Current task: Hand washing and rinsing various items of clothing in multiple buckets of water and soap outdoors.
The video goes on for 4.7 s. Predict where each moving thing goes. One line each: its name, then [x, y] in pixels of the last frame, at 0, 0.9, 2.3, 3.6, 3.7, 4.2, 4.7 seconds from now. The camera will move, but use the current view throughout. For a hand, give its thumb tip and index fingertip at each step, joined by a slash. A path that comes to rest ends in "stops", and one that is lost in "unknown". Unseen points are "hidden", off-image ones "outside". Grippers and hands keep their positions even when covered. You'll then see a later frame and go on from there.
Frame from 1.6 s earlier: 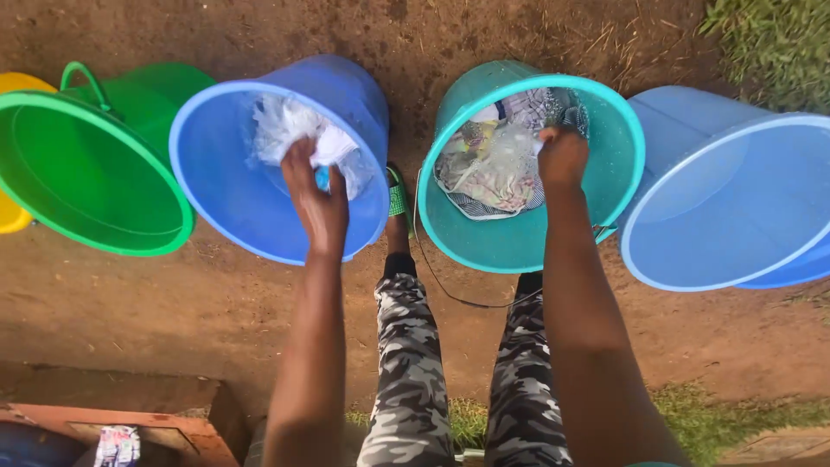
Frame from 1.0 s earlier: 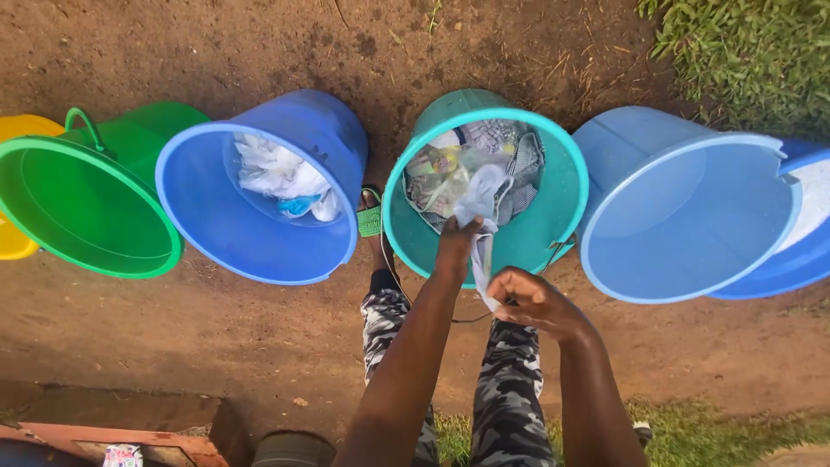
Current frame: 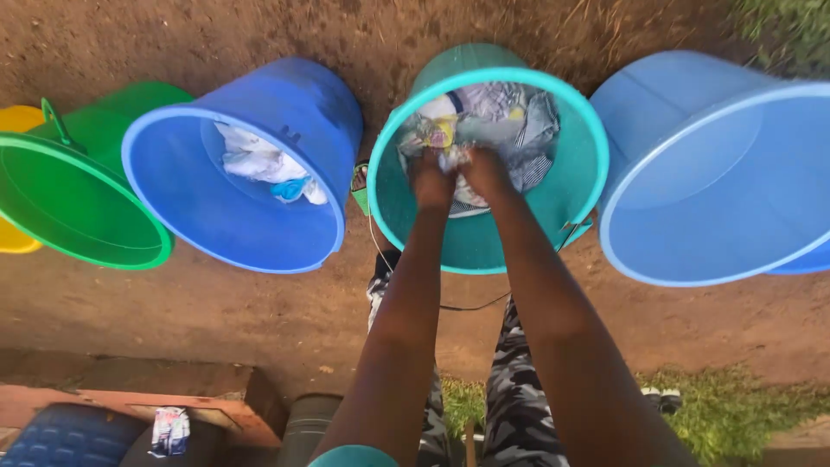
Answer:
small white garment with straps: [453, 158] [471, 259] [282, 178] [262, 178] stops
bunch of patterned clothes: [482, 140] [482, 140] [482, 140] [479, 178] [476, 177] [490, 152] [463, 193]
left hand: [450, 174]/[430, 153] [469, 255]/[485, 252] [275, 233]/[252, 218] [329, 267]/[308, 250] [401, 260]/[387, 238] [466, 174]/[466, 155] [282, 259]/[275, 245]
right hand: [460, 166]/[464, 150] [452, 293]/[458, 266] [402, 249]/[390, 227] [464, 157]/[482, 117] [463, 174]/[477, 153] [480, 193]/[502, 151] [396, 250]/[401, 229]

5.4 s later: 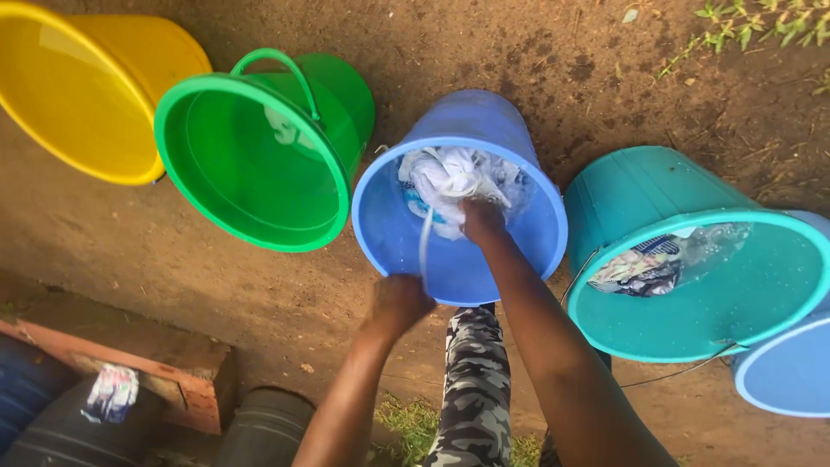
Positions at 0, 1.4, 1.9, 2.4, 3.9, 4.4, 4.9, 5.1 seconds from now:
small white garment with straps: [447, 179] [436, 184] [488, 271] [477, 169] [479, 185] hidden hidden hidden
white T-shirt with colourful print: hidden [499, 192] [499, 192] [507, 192] [482, 214] [462, 172] [458, 212] [449, 180]
left hand: [425, 290]/[419, 293] [377, 265]/[367, 260] [401, 319]/[414, 329] [436, 196]/[447, 155] [435, 218]/[431, 209] [427, 213]/[432, 208] [443, 225]/[441, 203] [459, 230]/[452, 210]
right hand: [462, 228]/[466, 210] [461, 268]/[468, 245] [527, 354]/[531, 327] [475, 218]/[490, 176] [510, 191]/[513, 188] [453, 196]/[469, 169] [468, 197]/[474, 194] [439, 212]/[470, 172]

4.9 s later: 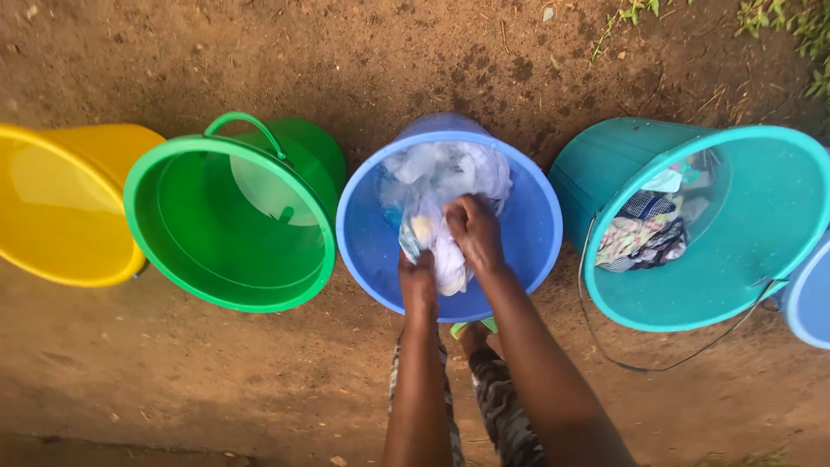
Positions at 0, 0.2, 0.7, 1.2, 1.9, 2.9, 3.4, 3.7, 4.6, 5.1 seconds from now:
white T-shirt with colourful print: [441, 233] [423, 204] [434, 177] [417, 257] [416, 201] [426, 189] [427, 196] [426, 195] [418, 192] [442, 197]
left hand: [429, 250]/[422, 230] [447, 251]/[434, 232] [429, 239]/[421, 228] [400, 240]/[409, 232] [410, 255]/[401, 233] [400, 251]/[394, 239] [408, 244]/[408, 233] [408, 243]/[408, 234] [404, 244]/[404, 236] [399, 253]/[396, 244]
right hand: [446, 215]/[452, 211] [422, 237]/[442, 191] [430, 188]/[450, 152] [406, 338]/[408, 309] [505, 222]/[512, 199] [444, 168]/[461, 152] [482, 181]/[444, 173] [466, 185]/[454, 195] [443, 195]/[440, 193] [427, 185]/[426, 170]

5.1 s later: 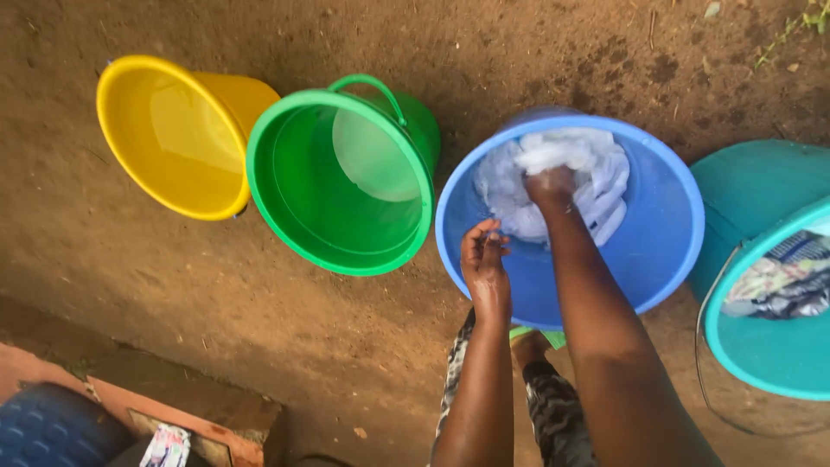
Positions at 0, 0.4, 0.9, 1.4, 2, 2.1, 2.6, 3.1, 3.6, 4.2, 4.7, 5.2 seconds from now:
white T-shirt with colourful print: [538, 188] [548, 244] [579, 245] [538, 175] stops
yellow bucket with blue handle: [179, 136] [179, 136] [179, 136] [179, 136] [179, 136] [179, 136] [179, 136] [230, 86] [153, 153] [184, 258] [208, 227] [219, 219]
left hand: [493, 234]/[491, 223] [521, 222]/[519, 223] [535, 288]/[517, 262] [286, 331]/[275, 317] [207, 200]/[220, 193] [210, 205]/[225, 201] [206, 178]/[220, 184] [216, 141]/[216, 144] [125, 206]/[125, 217] [151, 305]/[159, 308] [156, 295]/[162, 300] [155, 287]/[155, 291]
right hand: [524, 172]/[528, 156] [522, 307]/[528, 295] [640, 273]/[658, 266] [523, 312]/[537, 292] [294, 188]/[303, 174] [300, 173]/[312, 166] [260, 9]/outside [327, 77]/[342, 65] [234, 144]/[284, 143] [254, 174]/[310, 168] [282, 145]/[335, 138] [300, 145]/[342, 138]

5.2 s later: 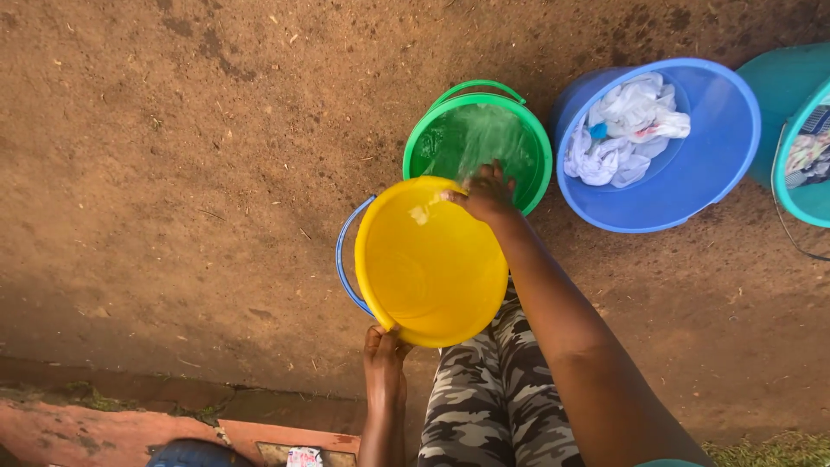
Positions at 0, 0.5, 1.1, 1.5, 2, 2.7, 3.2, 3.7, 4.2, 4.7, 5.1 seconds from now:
white T-shirt with colourful print: [603, 161] [603, 161] [603, 161] [603, 161] [603, 161] [600, 171] [602, 197] [629, 176] [669, 173] [641, 184] [663, 191]
yellow bucket with blue handle: [431, 262] [428, 273] [820, 164] outside outside outside stops
left hand: [393, 327]/[393, 331] [374, 340]/[375, 339] [417, 250]/[417, 254] outside outside [570, 156]/[560, 161] [617, 207]/[610, 204] [612, 160]/[621, 164] [656, 169]/[667, 165] [685, 228]/[675, 192] [587, 212]/[584, 202]
right hand: [444, 197]/[462, 183] [453, 200]/[474, 194] [739, 98]/[717, 93] outside outside [602, 143]/[605, 140] [614, 177]/[617, 169] [645, 165]/[646, 152] [691, 196]/[693, 166] [670, 216]/[673, 206] [743, 244]/[731, 218]

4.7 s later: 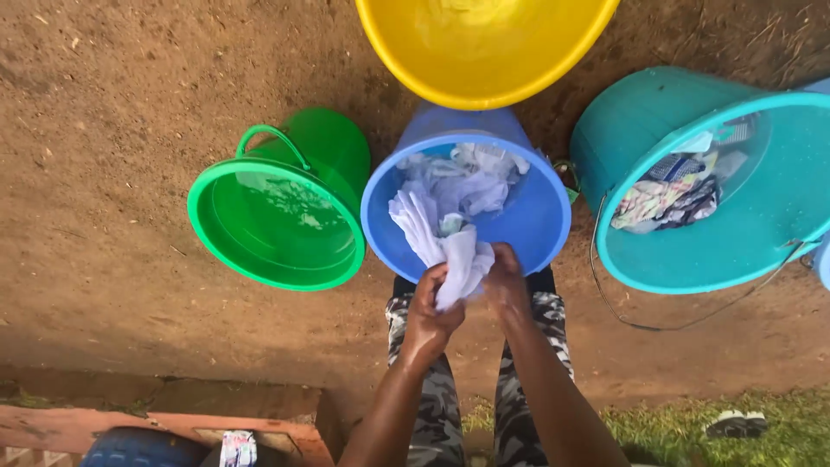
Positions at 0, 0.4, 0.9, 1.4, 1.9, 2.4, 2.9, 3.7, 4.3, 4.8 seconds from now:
white T-shirt with colourful print: [444, 240] [457, 253] [458, 196] [470, 206] [453, 265] [451, 211] [460, 206] [480, 249] [471, 227] [486, 273]
left hand: [459, 303]/[451, 266] [396, 267]/[395, 255] [419, 161]/[420, 159] [431, 171]/[424, 167] [390, 288]/[391, 265] [475, 322]/[488, 303] [469, 260]/[464, 239] [494, 311]/[486, 280] [471, 277]/[465, 264] [486, 351]/[524, 330]
right hand: [481, 268]/[487, 255] [498, 329]/[496, 297] [472, 150]/[481, 145] [488, 159]/[491, 157] [551, 277]/[549, 274] [468, 260]/[488, 221] [454, 205]/[453, 196] [477, 244]/[464, 232] [467, 219]/[462, 190] [528, 275]/[454, 247]

